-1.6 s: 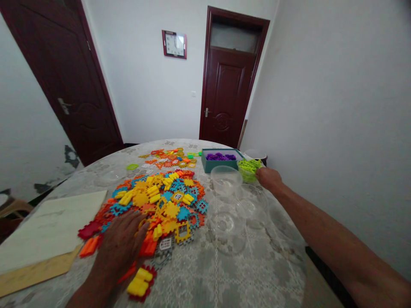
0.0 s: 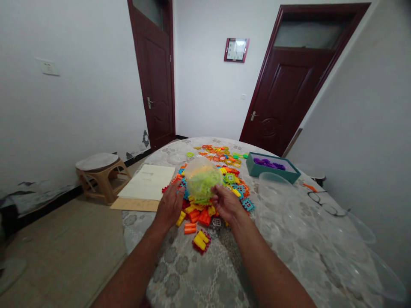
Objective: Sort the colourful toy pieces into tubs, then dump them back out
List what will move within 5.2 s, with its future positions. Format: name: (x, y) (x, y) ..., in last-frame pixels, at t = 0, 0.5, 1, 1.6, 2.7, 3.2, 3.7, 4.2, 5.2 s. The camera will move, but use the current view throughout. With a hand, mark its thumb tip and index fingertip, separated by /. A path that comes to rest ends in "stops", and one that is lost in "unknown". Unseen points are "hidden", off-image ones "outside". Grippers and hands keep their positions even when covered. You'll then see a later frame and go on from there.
clear plastic tub: (203, 180) (274, 147) (317, 172) (304, 191) (308, 185) (308, 185) (308, 185) (308, 185) hidden
pile of colourful toy pieces: (205, 205) (205, 205) (217, 191) (216, 189) (214, 190) (213, 191) (213, 191) (211, 190) (209, 186)
left hand: (182, 189)/(183, 182) (204, 203)/(203, 189) (207, 183)/(204, 172) (197, 181)/(192, 176) (220, 185)/(213, 175) (225, 185)/(217, 175) (213, 193)/(207, 183) (226, 203)/(222, 193) (215, 196)/(216, 190)
right hand: (215, 185)/(217, 188) (287, 164)/(285, 168) (338, 182)/(337, 183) (314, 194)/(314, 196) (292, 224)/(285, 218) (237, 256)/(237, 262) (236, 254)/(236, 259) (257, 244)/(248, 238) (280, 171)/(278, 169)

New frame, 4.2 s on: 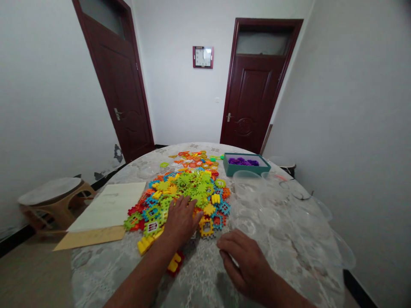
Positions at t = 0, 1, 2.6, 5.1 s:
teal cardboard box: (246, 165) (241, 164) (159, 199) (254, 103)
left hand: (200, 212)/(197, 202) (186, 209)/(187, 201) (130, 211)/(141, 203) (173, 223)/(169, 208)
right hand: (226, 254)/(216, 250) (254, 168)/(252, 166) (162, 186)/(172, 189) (265, 118)/(265, 116)

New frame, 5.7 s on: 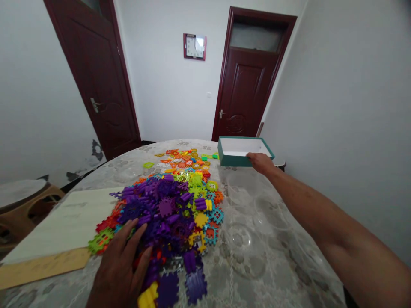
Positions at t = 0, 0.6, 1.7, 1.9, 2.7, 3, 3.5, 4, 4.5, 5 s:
teal cardboard box: (244, 151) (242, 166) (240, 167) (238, 169) (243, 169) stops
pile of colourful toy pieces: (162, 216) (162, 216) (162, 216) (162, 216) (168, 214) (172, 210) (171, 210) (172, 213) (171, 217) (173, 213)
left hand: (146, 248)/(146, 226) (139, 251)/(143, 230) (142, 250)/(144, 233) (145, 250)/(146, 232) (178, 215)/(170, 197) (190, 200)/(184, 185) (205, 203)/(203, 190) (173, 257)/(174, 227) outside/(160, 255) (172, 280)/(168, 240)
right hand: (251, 159)/(248, 159) (249, 172)/(245, 172) (250, 173)/(244, 174) (252, 169)/(245, 166) (166, 307)/(163, 279) (167, 301)/(165, 272) (169, 298)/(167, 272) (189, 262)/(179, 251) (174, 307)/(168, 267) (178, 273)/(171, 251)

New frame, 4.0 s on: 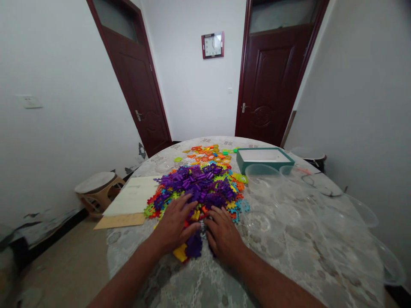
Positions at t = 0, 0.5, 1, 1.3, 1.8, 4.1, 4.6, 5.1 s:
left hand: (198, 225)/(198, 205) (193, 261)/(188, 223) (198, 243)/(194, 214) (191, 247)/(184, 217) (192, 248)/(185, 221) unknown
right hand: (210, 232)/(202, 223) (200, 258)/(194, 231) (202, 238)/(196, 222) (211, 231)/(206, 217) (211, 232)/(205, 218) (185, 282)/(194, 281) (182, 284)/(189, 279) (197, 244)/(188, 230)

